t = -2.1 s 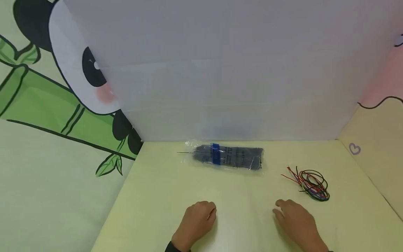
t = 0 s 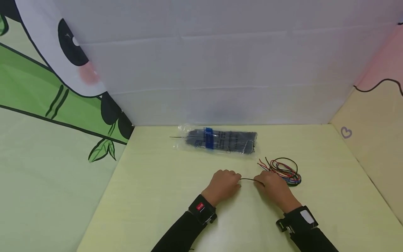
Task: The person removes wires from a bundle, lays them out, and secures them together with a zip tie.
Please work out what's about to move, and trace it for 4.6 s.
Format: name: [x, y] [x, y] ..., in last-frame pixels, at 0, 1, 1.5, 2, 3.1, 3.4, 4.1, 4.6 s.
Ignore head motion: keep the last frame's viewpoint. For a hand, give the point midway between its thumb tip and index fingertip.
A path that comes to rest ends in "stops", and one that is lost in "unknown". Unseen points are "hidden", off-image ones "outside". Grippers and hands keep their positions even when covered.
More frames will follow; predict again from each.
black wire: [253, 180] [237, 175] [234, 185] [234, 189] [234, 200] stops
blue wire: [290, 180] [290, 180] [290, 180] [290, 180] [290, 180] [293, 168] [259, 163] [264, 168]
black wire: [285, 167] [285, 167] [285, 167] [285, 167] [285, 167] [296, 145] [277, 145] [274, 146]
bunch of red wires: [277, 169] [277, 169] [277, 169] [277, 169] [277, 169] [259, 124] [232, 119] [240, 123]
left hand: [229, 182] [183, 176] [179, 187] [177, 184] [176, 181] [178, 178] [238, 166] [246, 166]
right hand: [249, 183] [270, 178] [277, 186] [279, 187] [286, 178] [291, 173] [260, 167] [262, 170]

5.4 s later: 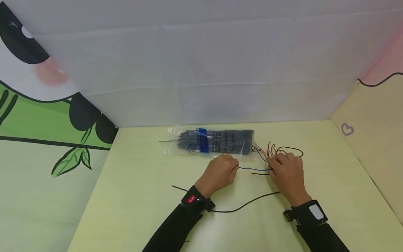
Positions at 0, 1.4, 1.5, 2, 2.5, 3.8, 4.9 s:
blue wire: [262, 170] [266, 168] [270, 167] [268, 166] [267, 163] [257, 174] [255, 169]
yellow-green wire: hidden [273, 182] [276, 175] [263, 174] stops
black wire: [288, 151] [276, 149] stops
left hand: [232, 168] [218, 168] [216, 166] [215, 166] [214, 170] [209, 176] [209, 178]
right hand: [265, 162] [275, 168] [278, 164] [281, 163] [282, 162] [272, 173] [253, 178]

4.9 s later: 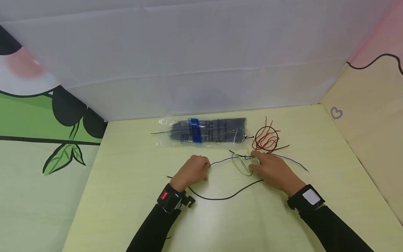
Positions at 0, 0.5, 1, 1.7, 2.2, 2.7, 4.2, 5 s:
blue wire: [248, 157] [249, 159] [249, 156] [247, 155] [247, 153] [250, 155] [260, 148] [254, 153]
yellow-green wire: [242, 166] [248, 163] [264, 157] [255, 162] [255, 153] [253, 153] [245, 153] [249, 151]
left hand: [203, 169] [199, 168] [201, 166] [209, 169] [206, 167] [209, 169] [222, 164] [215, 168]
right hand: [247, 166] [255, 162] [268, 157] [259, 164] [266, 158] [261, 156] [245, 172] [262, 151]

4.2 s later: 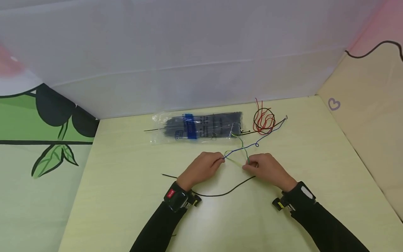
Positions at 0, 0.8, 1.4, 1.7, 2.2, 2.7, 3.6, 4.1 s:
blue wire: [256, 144] [250, 149] [259, 150] [281, 142] [281, 148] [285, 147] [257, 146] [245, 153]
left hand: [218, 162] [210, 166] [206, 165] [202, 162] [216, 155] [212, 153] [207, 140] [203, 159]
right hand: [240, 169] [258, 147] [275, 142] [299, 133] [298, 138] [303, 138] [274, 142] [262, 149]

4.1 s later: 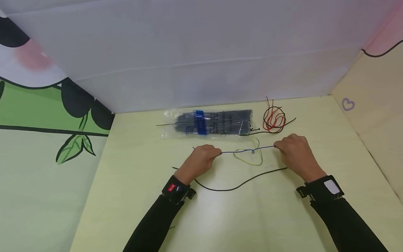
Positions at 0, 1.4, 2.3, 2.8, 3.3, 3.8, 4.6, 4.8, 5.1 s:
black wire: [230, 190] [230, 190] [226, 190] [228, 183] [230, 179] [228, 185] stops
blue wire: [253, 150] [232, 169] [226, 168] [228, 174] [230, 171] [227, 170] stops
yellow-green wire: [251, 155] [251, 155] [251, 155] [251, 155] [251, 155] [251, 155] [247, 156] [242, 166] [238, 164]
left hand: [212, 155] [174, 171] [168, 172] [175, 174] [173, 176] [174, 175] [183, 169] [201, 167] [211, 167]
right hand: [271, 148] [275, 170] [273, 168] [274, 167] [279, 170] [271, 168] [251, 164] [244, 166] [241, 168]

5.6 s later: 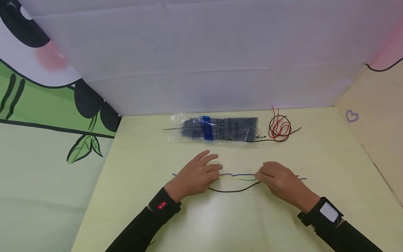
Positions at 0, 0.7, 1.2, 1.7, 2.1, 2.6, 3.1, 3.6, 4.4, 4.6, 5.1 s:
yellow-green wire: [239, 179] [237, 171] [235, 166] [243, 176] [240, 173] [239, 176] [240, 183] [241, 187] stops
black wire: [280, 130] [280, 130] [280, 130] [280, 130] [280, 130] [280, 130] [280, 130] [280, 130] [280, 132] [275, 137] [272, 145]
bunch of red wires: [280, 127] [280, 127] [280, 127] [280, 127] [280, 127] [280, 127] [280, 127] [280, 127] [280, 127] [279, 136] [275, 144]
right hand: [252, 177] [272, 171] [273, 169] [279, 171] [283, 179] [287, 179] [287, 174] [285, 172] [285, 173] [282, 170] [276, 155]

